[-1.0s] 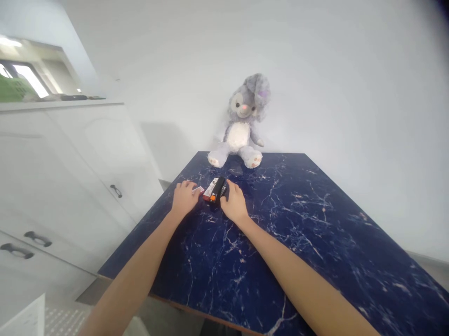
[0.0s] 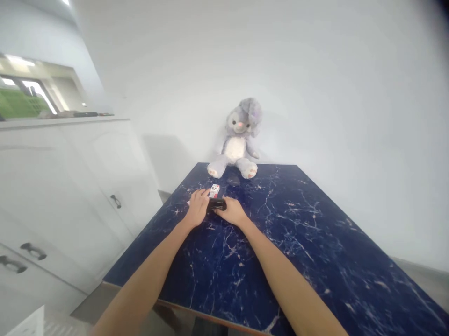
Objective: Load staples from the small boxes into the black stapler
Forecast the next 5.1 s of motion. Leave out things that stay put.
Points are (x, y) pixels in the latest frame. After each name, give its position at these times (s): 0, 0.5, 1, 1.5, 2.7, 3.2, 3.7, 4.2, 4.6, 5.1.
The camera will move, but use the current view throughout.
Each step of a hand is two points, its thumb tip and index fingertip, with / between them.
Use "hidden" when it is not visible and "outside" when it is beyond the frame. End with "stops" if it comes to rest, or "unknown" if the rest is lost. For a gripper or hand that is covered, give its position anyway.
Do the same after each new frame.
black stapler: (216, 203) (216, 203) (214, 202) (215, 202) (223, 209) (227, 210) (224, 209) (220, 208) stops
red and white staple box: (213, 194) (213, 194) (213, 194) (213, 194) (214, 197) (222, 195) (235, 210) (240, 214) (239, 217) (238, 207)
left hand: (205, 197)/(209, 192) (210, 205)/(206, 191) (210, 207)/(206, 195) (209, 207)/(205, 198) (216, 200)/(211, 200) (221, 193)/(219, 187) (236, 206)/(236, 207) (235, 207)/(239, 204) (237, 209)/(241, 205) (234, 207)/(234, 200)
right hand: (217, 210)/(220, 206) (237, 190)/(231, 191) (227, 205)/(224, 202) (226, 209)/(226, 208) (253, 203)/(252, 203) (244, 210)/(244, 204) (248, 208)/(251, 205) (250, 207)/(250, 209) (248, 207)/(247, 211) (242, 213)/(241, 206)

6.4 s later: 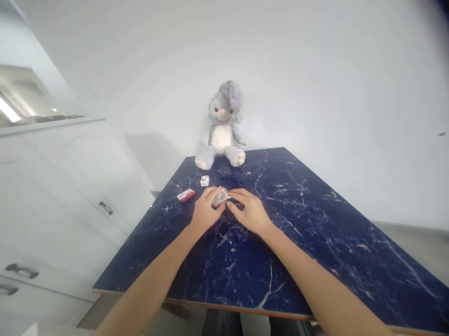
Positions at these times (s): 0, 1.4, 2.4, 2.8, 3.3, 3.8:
red and white staple box: (220, 198) (205, 197) (198, 201) stops
red and white staple box: (186, 195) (186, 195) (186, 195) (186, 193) (186, 191) (186, 186)
small white box: (205, 181) (205, 181) (207, 180) (202, 190) stops
left hand: (223, 201)/(223, 188) (197, 193)/(207, 193) (208, 177)/(205, 173) (198, 191)/(196, 183) (192, 195)/(189, 185) (192, 191)/(187, 185)
right hand: (231, 202)/(225, 194) (229, 218)/(224, 192) (230, 209)/(226, 192) (232, 208)/(224, 195) (231, 211)/(224, 198) (229, 212)/(224, 198)

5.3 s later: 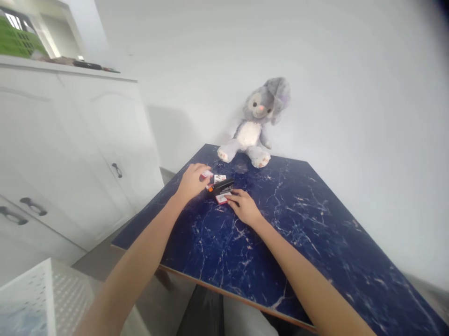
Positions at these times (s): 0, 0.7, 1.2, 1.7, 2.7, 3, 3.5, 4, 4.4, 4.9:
black stapler: (220, 188) (220, 188) (221, 182) (225, 179) (263, 219) stops
red and white staple box: (223, 198) (242, 195) (274, 272) stops
red and white staple box: (206, 175) hidden hidden hidden hidden (252, 217) (250, 221) (250, 226) (253, 231) (251, 227)
left hand: (209, 177)/(211, 171) (229, 195)/(228, 197) (223, 188)/(219, 171) (226, 185)/(224, 181) (251, 215)/(252, 212) (246, 219)/(246, 206) (243, 220)/(245, 206) (243, 226)/(249, 215) (246, 231)/(255, 223) (246, 231)/(253, 219)
right hand: (231, 201)/(226, 197) (244, 195)/(240, 194) (238, 200)/(230, 194) (240, 201)/(232, 194) (279, 221)/(268, 211) (274, 218)/(265, 215) stops

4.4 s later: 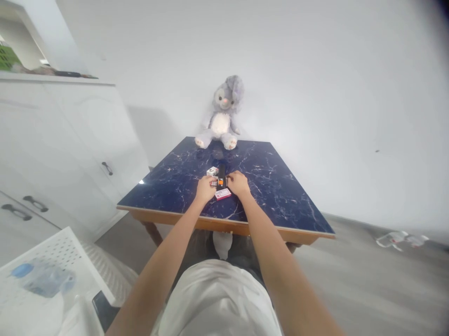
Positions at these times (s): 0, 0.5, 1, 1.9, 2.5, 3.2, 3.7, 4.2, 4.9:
red and white staple box: (214, 183) (213, 182) (213, 182) (207, 173) (204, 178) (197, 171) (209, 176) (208, 184) (212, 182)
red and white staple box: hidden hidden (226, 181) hidden hidden hidden hidden (242, 181) (242, 181)
left hand: (212, 188)/(219, 182) (213, 188)/(218, 181) (213, 186)/(218, 186) (205, 180)/(205, 172) (202, 184)/(203, 176) (197, 179)/(197, 173) (205, 181)/(207, 174) (207, 177)/(208, 176) (214, 188)/(215, 174)
right hand: (230, 179)/(226, 178) (230, 179)/(226, 179) (231, 176)/(228, 173) (224, 180)/(216, 170) (225, 180)/(223, 168) (226, 179)/(219, 171) (224, 176)/(221, 166) (212, 189)/(209, 178) (215, 181)/(216, 178)

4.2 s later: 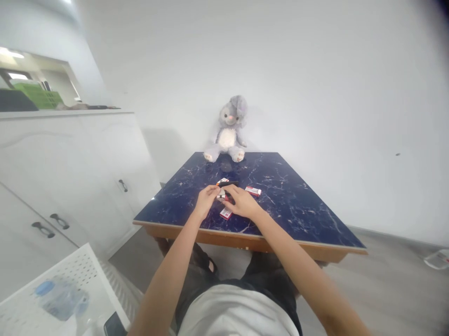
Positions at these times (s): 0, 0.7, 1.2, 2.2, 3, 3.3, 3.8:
left hand: (219, 187)/(219, 187) (226, 199)/(227, 184) (223, 192)/(221, 183) (223, 196)/(222, 187) (220, 190)/(219, 186) stops
right hand: (225, 200)/(221, 189) (227, 192)/(228, 188) (226, 193)/(225, 187) (232, 188)/(232, 186) (227, 197)/(226, 194) stops

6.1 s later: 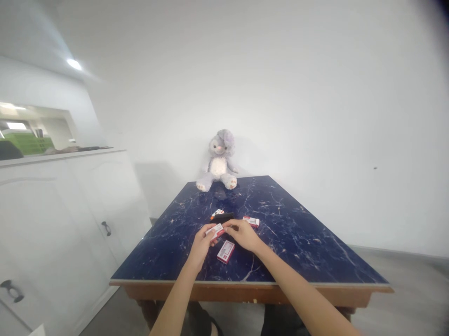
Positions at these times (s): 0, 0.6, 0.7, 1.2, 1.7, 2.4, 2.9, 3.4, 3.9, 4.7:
red and white staple box: (215, 232) (215, 230) (215, 230) (213, 230) (218, 229) (221, 233) (213, 237) (212, 240) (212, 244) (212, 244)
red and white staple box: (251, 222) (251, 222) (251, 222) (251, 222) (251, 222) (251, 222) (251, 222) (244, 224) (220, 226) (214, 225)
left hand: (216, 229)/(218, 227) (217, 229)/(216, 226) (217, 229)/(216, 226) (215, 228)/(215, 225) (219, 231)/(217, 223) (223, 237)/(221, 221) (214, 234)/(214, 227) (212, 231)/(215, 228) (207, 227)/(209, 219) (204, 224)/(206, 216)
right hand: (225, 229)/(221, 228) (228, 228)/(219, 223) (228, 229)/(218, 223) (227, 233)/(219, 218) (227, 227)/(221, 219) (227, 226)/(225, 225) (235, 250)/(223, 241) (239, 227)/(237, 220) (228, 227)/(226, 216) (224, 225)/(224, 222)

